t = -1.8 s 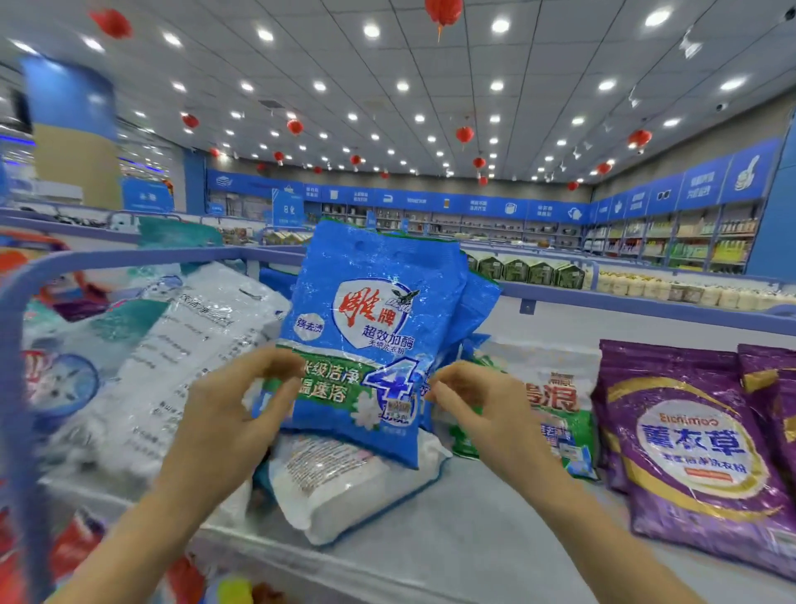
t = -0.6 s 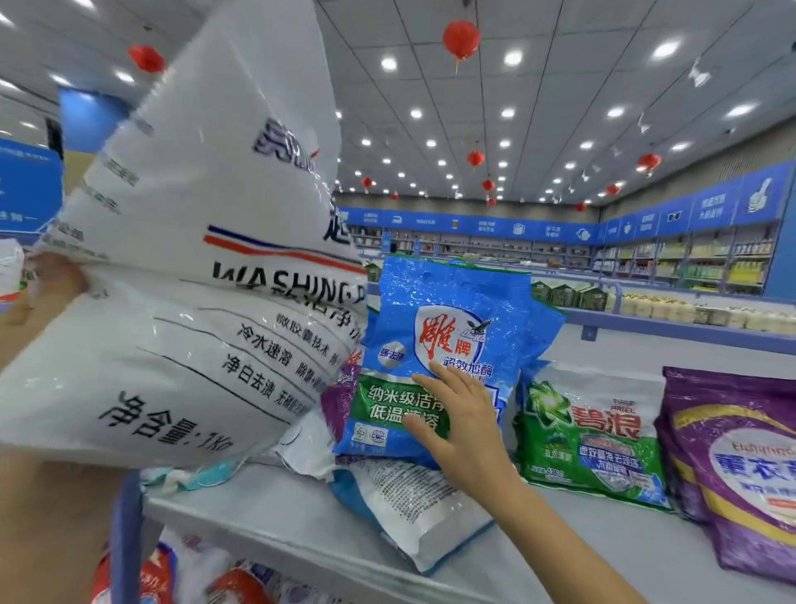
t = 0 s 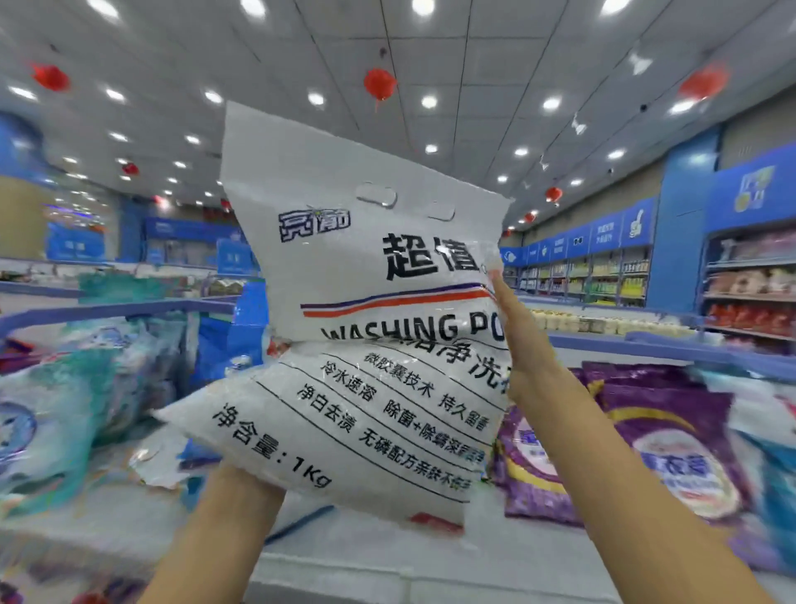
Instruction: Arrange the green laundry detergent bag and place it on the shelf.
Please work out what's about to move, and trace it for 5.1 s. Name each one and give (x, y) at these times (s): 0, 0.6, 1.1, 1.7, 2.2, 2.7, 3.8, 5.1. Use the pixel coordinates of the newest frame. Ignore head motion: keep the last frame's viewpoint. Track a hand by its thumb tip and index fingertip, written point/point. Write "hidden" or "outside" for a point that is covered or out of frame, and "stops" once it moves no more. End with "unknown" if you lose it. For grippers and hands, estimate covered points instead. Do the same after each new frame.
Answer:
white washing powder bag: (272, 347) (625, 427) (602, 427) (579, 441) outside outside outside outside

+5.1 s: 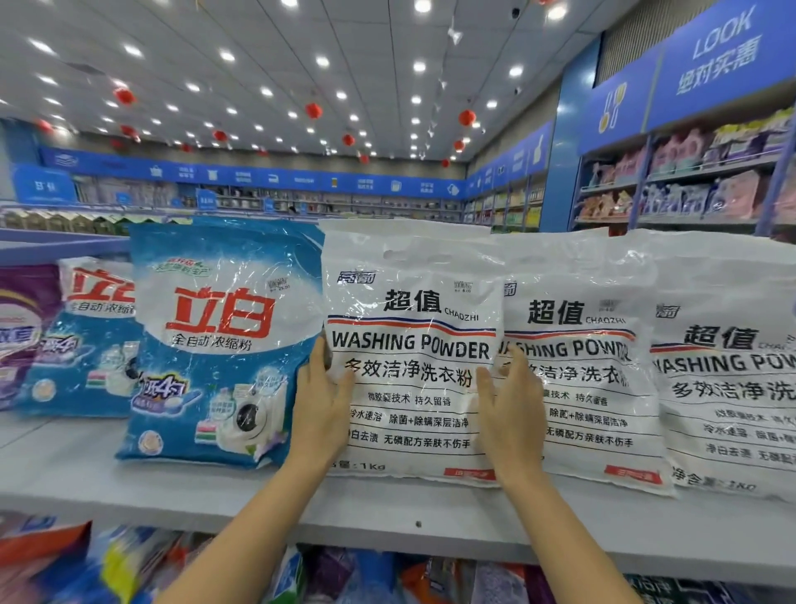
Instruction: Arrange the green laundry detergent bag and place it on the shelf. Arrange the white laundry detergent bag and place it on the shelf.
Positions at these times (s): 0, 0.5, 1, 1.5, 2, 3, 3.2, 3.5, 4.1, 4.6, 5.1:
white washing powder bag: (410, 355) (319, 368) hidden hidden hidden hidden hidden hidden hidden hidden hidden
left hand: (351, 360)/(327, 329) outside unknown
right hand: (480, 363)/(505, 348) (248, 421)/(232, 434) outside outside outside outside outside outside outside outside outside

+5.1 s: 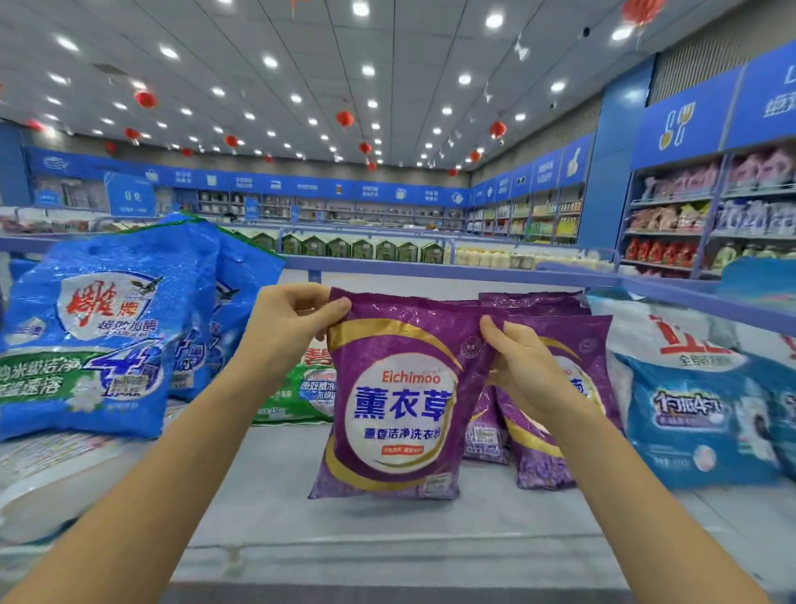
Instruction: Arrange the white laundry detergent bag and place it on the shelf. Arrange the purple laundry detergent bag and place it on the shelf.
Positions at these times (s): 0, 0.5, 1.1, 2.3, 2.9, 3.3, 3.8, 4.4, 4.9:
purple lavender detergent bag: (400, 399) (414, 405) (451, 396) (439, 389) stops
teal and white Liby detergent bag: (62, 479) (62, 479) (62, 479) (62, 479) (62, 479) (62, 479) (38, 461) outside outside
blue Diao detergent bag: (99, 336) (99, 336) (99, 336) (99, 336) (99, 336) (131, 329) (114, 329) (141, 331) (27, 365)
left hand: (347, 299)/(349, 310) (381, 376)/(385, 385) (412, 353)/(419, 383) (287, 324)/(296, 341) outside outside outside outside outside
right hand: (474, 315)/(455, 342) (470, 308)/(455, 327) (469, 372)/(479, 365) (469, 329)/(477, 312) (167, 391)/(147, 388) outside/(29, 324) outside/(54, 320) (17, 369)/(110, 302) outside

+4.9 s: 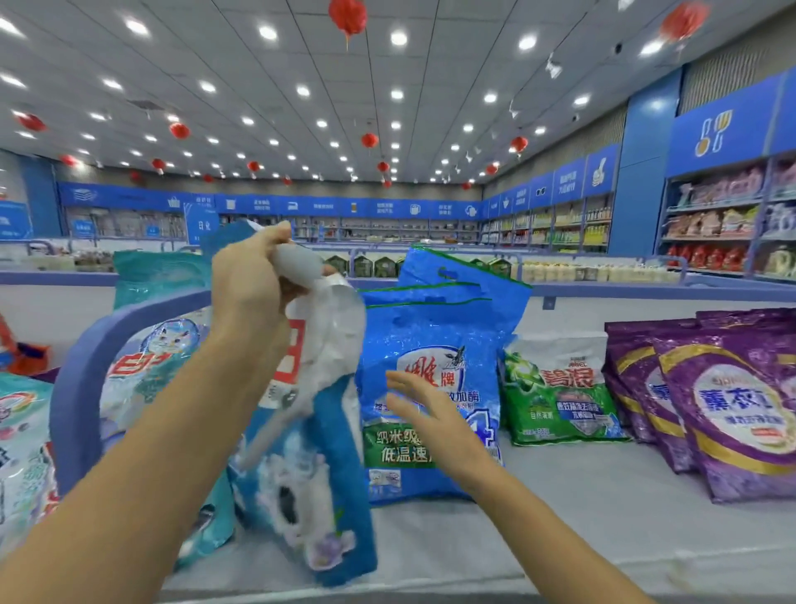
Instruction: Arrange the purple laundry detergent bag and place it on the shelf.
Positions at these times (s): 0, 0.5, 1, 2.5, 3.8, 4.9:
teal and white Liby detergent bag: (305, 417) (353, 396) (360, 390) outside outside outside
left hand: (285, 227)/(295, 230) (375, 224)/(406, 265) (290, 411)/(254, 380) outside outside outside
right hand: (372, 399)/(375, 377) (396, 369)/(389, 376) (424, 355)/(402, 366) outside outside outside

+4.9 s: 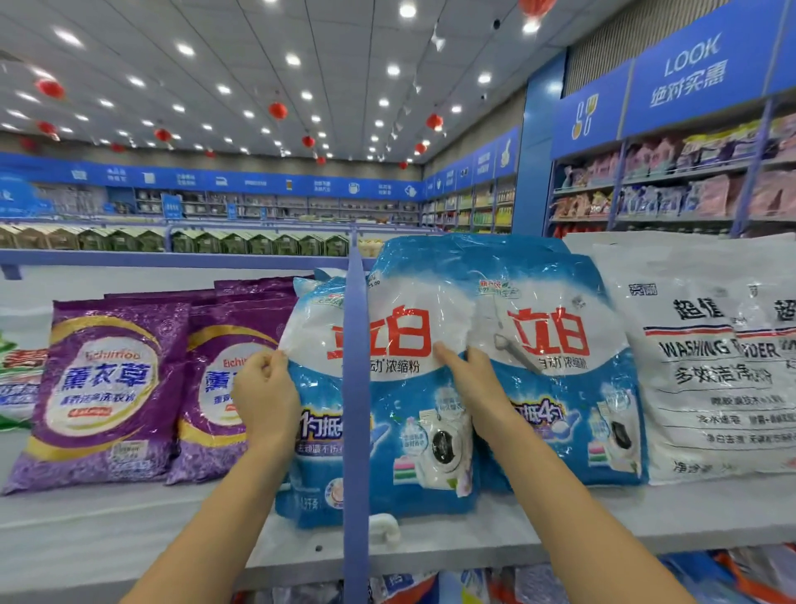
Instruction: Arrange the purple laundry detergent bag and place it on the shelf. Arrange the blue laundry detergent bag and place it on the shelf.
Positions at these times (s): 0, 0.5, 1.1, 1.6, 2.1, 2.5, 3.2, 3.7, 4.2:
left hand: (277, 355)/(279, 380) (300, 300)/(295, 308) (251, 311)/(261, 312) unknown
right hand: (435, 338)/(430, 346) (441, 320)/(433, 332) (465, 315)/(478, 288) unknown

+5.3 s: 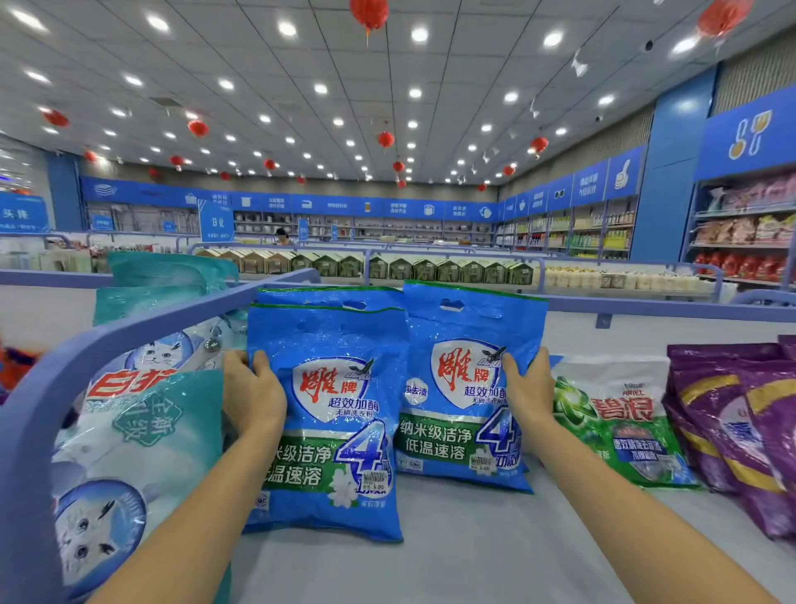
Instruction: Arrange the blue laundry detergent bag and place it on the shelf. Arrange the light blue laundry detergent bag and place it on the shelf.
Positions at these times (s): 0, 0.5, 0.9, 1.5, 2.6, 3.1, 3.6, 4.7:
blue Diao detergent bag: (328, 417) (326, 413) (325, 411) (310, 405) stops
light blue cat-print detergent bag: (106, 504) (106, 504) (106, 504) (106, 504) (100, 491) (60, 423) (92, 470) (37, 474)
left hand: (251, 352)/(255, 362) (250, 339)/(251, 352) (260, 339)/(255, 345) (396, 455)/(377, 387) (55, 503)/(113, 376) (33, 386)/(33, 393) (30, 419)/(52, 452) outside
right hand: (506, 354)/(526, 352) (471, 299)/(502, 268) (396, 339)/(407, 360) (492, 361)/(505, 325) (178, 401)/(166, 413) (229, 348)/(245, 331) (160, 444)/(187, 419) (222, 371)/(254, 354)

